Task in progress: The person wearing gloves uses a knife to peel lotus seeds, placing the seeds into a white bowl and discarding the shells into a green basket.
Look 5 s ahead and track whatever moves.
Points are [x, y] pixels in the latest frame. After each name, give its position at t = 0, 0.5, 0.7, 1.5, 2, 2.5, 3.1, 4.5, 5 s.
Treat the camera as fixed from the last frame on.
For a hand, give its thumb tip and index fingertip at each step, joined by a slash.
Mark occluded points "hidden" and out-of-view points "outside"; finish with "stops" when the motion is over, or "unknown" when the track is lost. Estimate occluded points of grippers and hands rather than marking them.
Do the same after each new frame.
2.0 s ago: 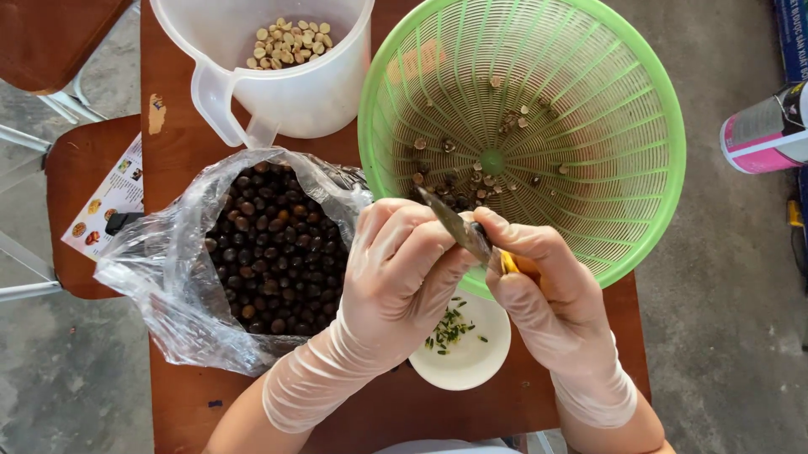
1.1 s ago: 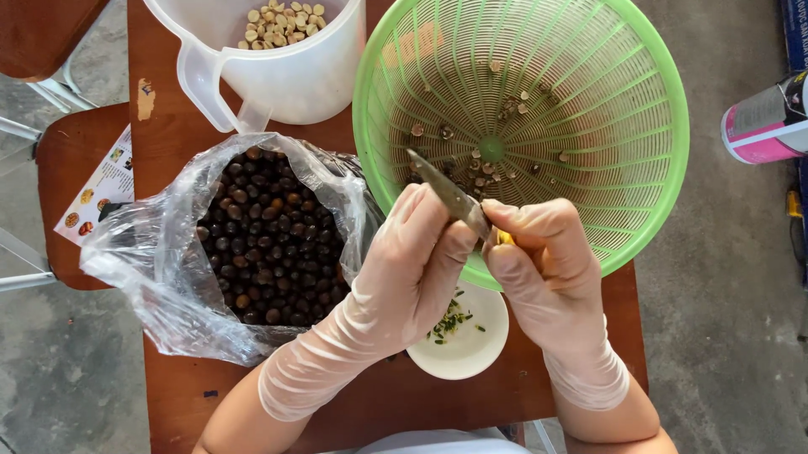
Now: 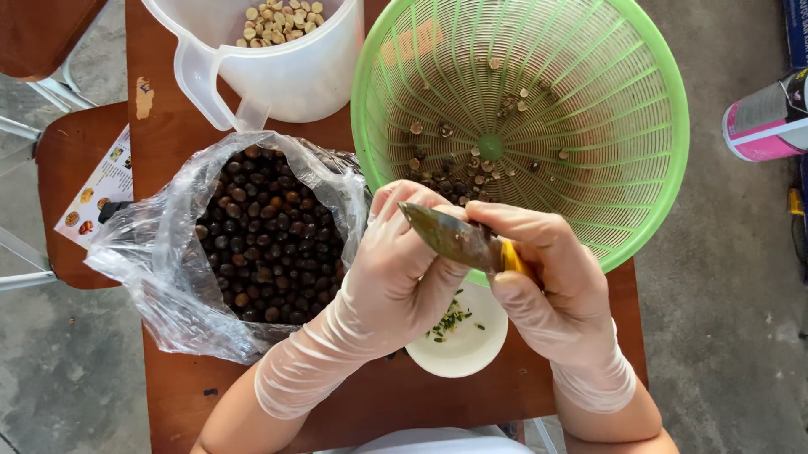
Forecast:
yellow-handled knife: [480, 248] [487, 233] [483, 214] [480, 218] [473, 227] [490, 201] [473, 210] [480, 212] [472, 228]
lotus seed: [478, 230] [475, 235] [477, 224] [468, 223] [472, 219] [469, 211] [460, 207] [468, 218] [466, 216]
left hand: [478, 252]/[472, 233] [476, 253]/[480, 250] [481, 253]/[471, 234] [479, 240]/[461, 222] [475, 234]/[468, 208] [479, 228]/[476, 204] [467, 221]/[453, 202] [474, 233]/[455, 223] [468, 232]/[458, 218]
right hand: [508, 286]/[497, 222] [529, 259]/[495, 226] [526, 252]/[500, 223] [525, 258]/[499, 219] [510, 266]/[488, 206] [531, 229]/[490, 209] [513, 254]/[484, 184] [527, 250]/[490, 211] [507, 269]/[487, 205]

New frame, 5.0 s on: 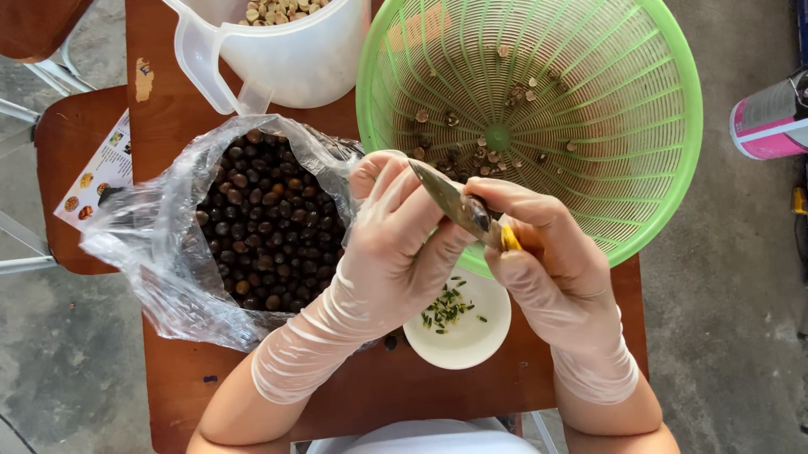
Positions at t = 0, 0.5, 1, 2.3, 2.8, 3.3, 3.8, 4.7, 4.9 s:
yellow-handled knife: [480, 221] [496, 206] [477, 223] [482, 223] [483, 225] [493, 240] [488, 251] stops
left hand: [476, 225]/[465, 211] [484, 233]/[474, 210] [478, 229]/[465, 206] [472, 219]/[465, 185] [476, 231]/[466, 211] [484, 253]/[470, 212] [473, 246]/[472, 202] [462, 246]/[474, 211] [456, 244]/[475, 207]
right hand: [515, 263]/[495, 198] [542, 237]/[496, 206] [510, 263]/[490, 201] [500, 257]/[485, 201] [514, 264]/[503, 210] [535, 259]/[509, 224] [510, 287]/[502, 219] [511, 284]/[505, 219] [503, 283]/[502, 209]

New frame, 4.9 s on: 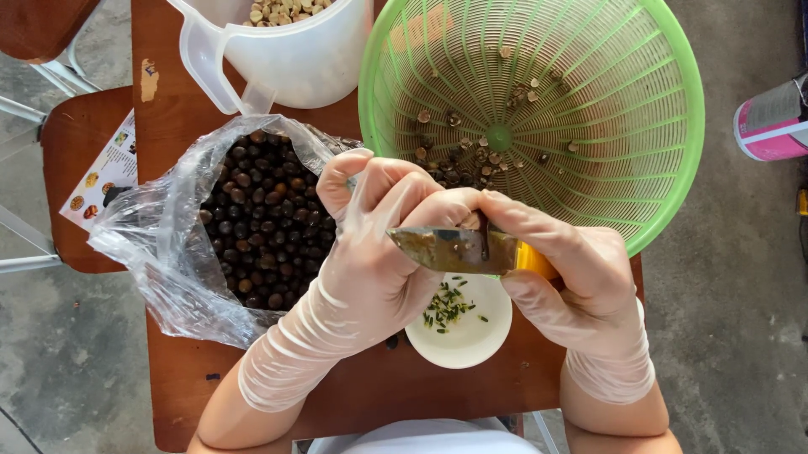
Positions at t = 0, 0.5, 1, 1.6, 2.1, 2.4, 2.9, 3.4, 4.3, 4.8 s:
yellow-handled knife: [487, 252] [487, 228] [484, 240] [483, 208] [488, 219] [473, 219] [481, 223] [479, 232] [526, 162] [500, 217]
lotus seed: [473, 222] [476, 215] [469, 219] [470, 211] [467, 211] [459, 210] [466, 213] [468, 218] [476, 200] [474, 192]
left hand: [458, 244]/[476, 207] [479, 239]/[475, 203] [462, 237]/[464, 203] [485, 227]/[455, 206] [472, 226]/[455, 211] [467, 231]/[451, 221] [473, 230]/[457, 217] [477, 246]/[447, 214] [478, 220]/[475, 183] [476, 210]/[473, 185]
right hand: [504, 283]/[504, 210] [526, 256]/[513, 217] [508, 274]/[499, 215] [524, 237]/[497, 203] [523, 239]/[492, 205] [515, 256]/[475, 192] [522, 260]/[477, 200] [514, 265]/[482, 210] [552, 217]/[556, 132] [527, 232]/[481, 172]

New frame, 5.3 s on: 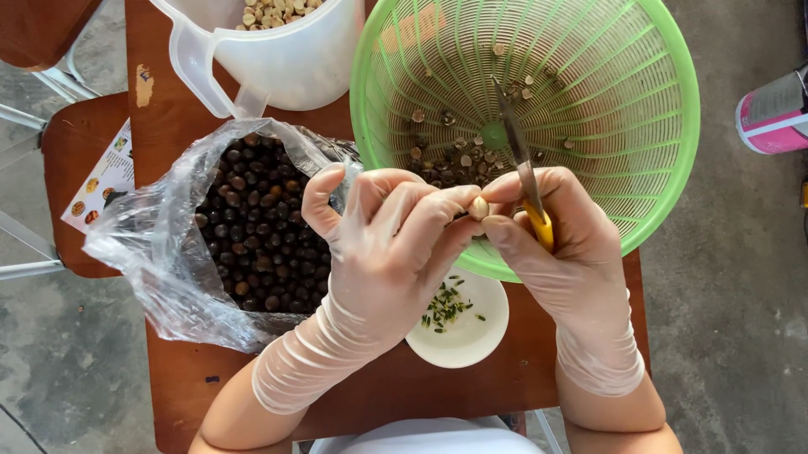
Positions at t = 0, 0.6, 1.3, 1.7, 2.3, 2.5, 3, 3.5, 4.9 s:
yellow-handled knife: [528, 183] [534, 189] [498, 185] [551, 171] [552, 187] [550, 193] [537, 214] [505, 232] [559, 191]
lotus seed: [478, 208] [487, 225] [478, 214] [499, 220] [487, 216] [488, 216] [487, 221] hidden [488, 212]
left hand: [480, 221]/[467, 191] [482, 241]/[482, 210] [475, 223]/[455, 210] [456, 202]/[440, 185] [476, 226]/[475, 213] [476, 229]/[472, 213] [478, 240]/[470, 213] [470, 232]/[456, 220] [471, 231]/[483, 200]
right hand: [491, 222]/[498, 193] [507, 231]/[500, 206] [475, 235]/[461, 214] [520, 215]/[503, 198] [509, 217]/[499, 201] [506, 226]/[504, 200] [504, 238]/[503, 212] [490, 231]/[502, 220] [515, 222]/[509, 190]

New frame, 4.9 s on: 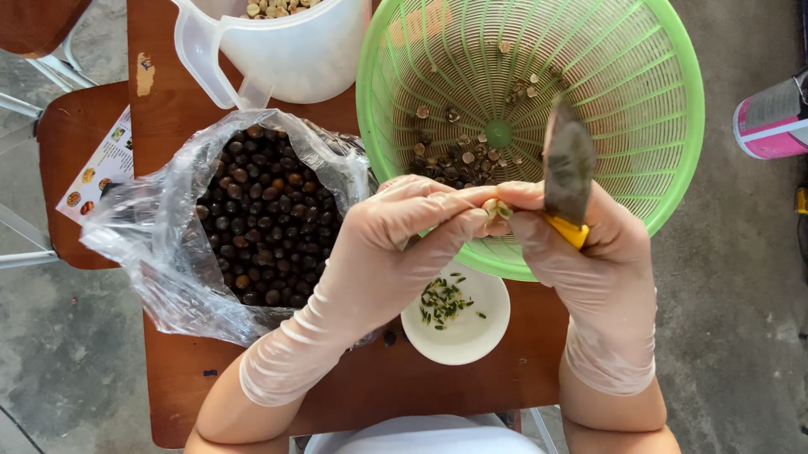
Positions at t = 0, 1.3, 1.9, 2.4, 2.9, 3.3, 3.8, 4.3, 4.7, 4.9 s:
yellow-handled knife: [567, 192] [547, 189] [534, 191] [529, 189] [539, 273] [521, 187] [511, 166] [463, 189] [495, 205] [518, 216]
lotus seed: [496, 211] [490, 217] [482, 213] [486, 208] [407, 146] [284, 40] hidden hidden hidden hidden
left hand: [479, 228]/[492, 198] [478, 218]/[485, 217] [480, 227]/[485, 209] [482, 218]/[487, 206] [398, 156]/[415, 147] [269, 70]/[270, 72] unknown
right hand: [522, 221]/[516, 189] [517, 217]/[502, 193] [500, 226]/[509, 204] [503, 216]/[508, 200] [526, 292]/[497, 269] [515, 222]/[517, 162] [518, 189]/[525, 133] [467, 167]/[477, 143] [387, 177]/[406, 176] [393, 161]/[415, 169]

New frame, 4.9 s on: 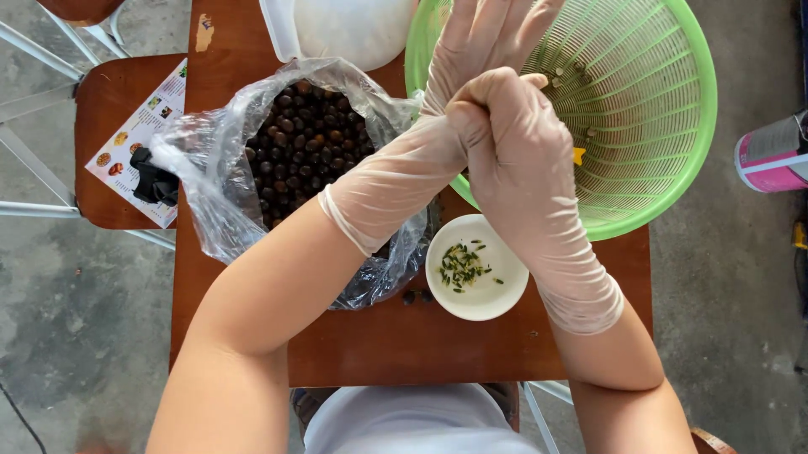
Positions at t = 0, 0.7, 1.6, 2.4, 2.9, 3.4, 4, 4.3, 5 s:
yellow-handled knife: [577, 155] [577, 155] [577, 155] [577, 155] [577, 155] [577, 155] [577, 155] [494, 134] [489, 135]
left hand: [517, 38]/[512, 12] outside outside [553, 63]/[559, 51] [602, 82]/[579, 71] [602, 98]/[568, 82] [465, 106]/[469, 100] [251, 83]/[274, 98] [287, 153]/[292, 150]
right hand: [456, 104]/[473, 114] [445, 112]/[465, 91] [442, 127]/[456, 139] [561, 30]/[549, 1] outside unknown

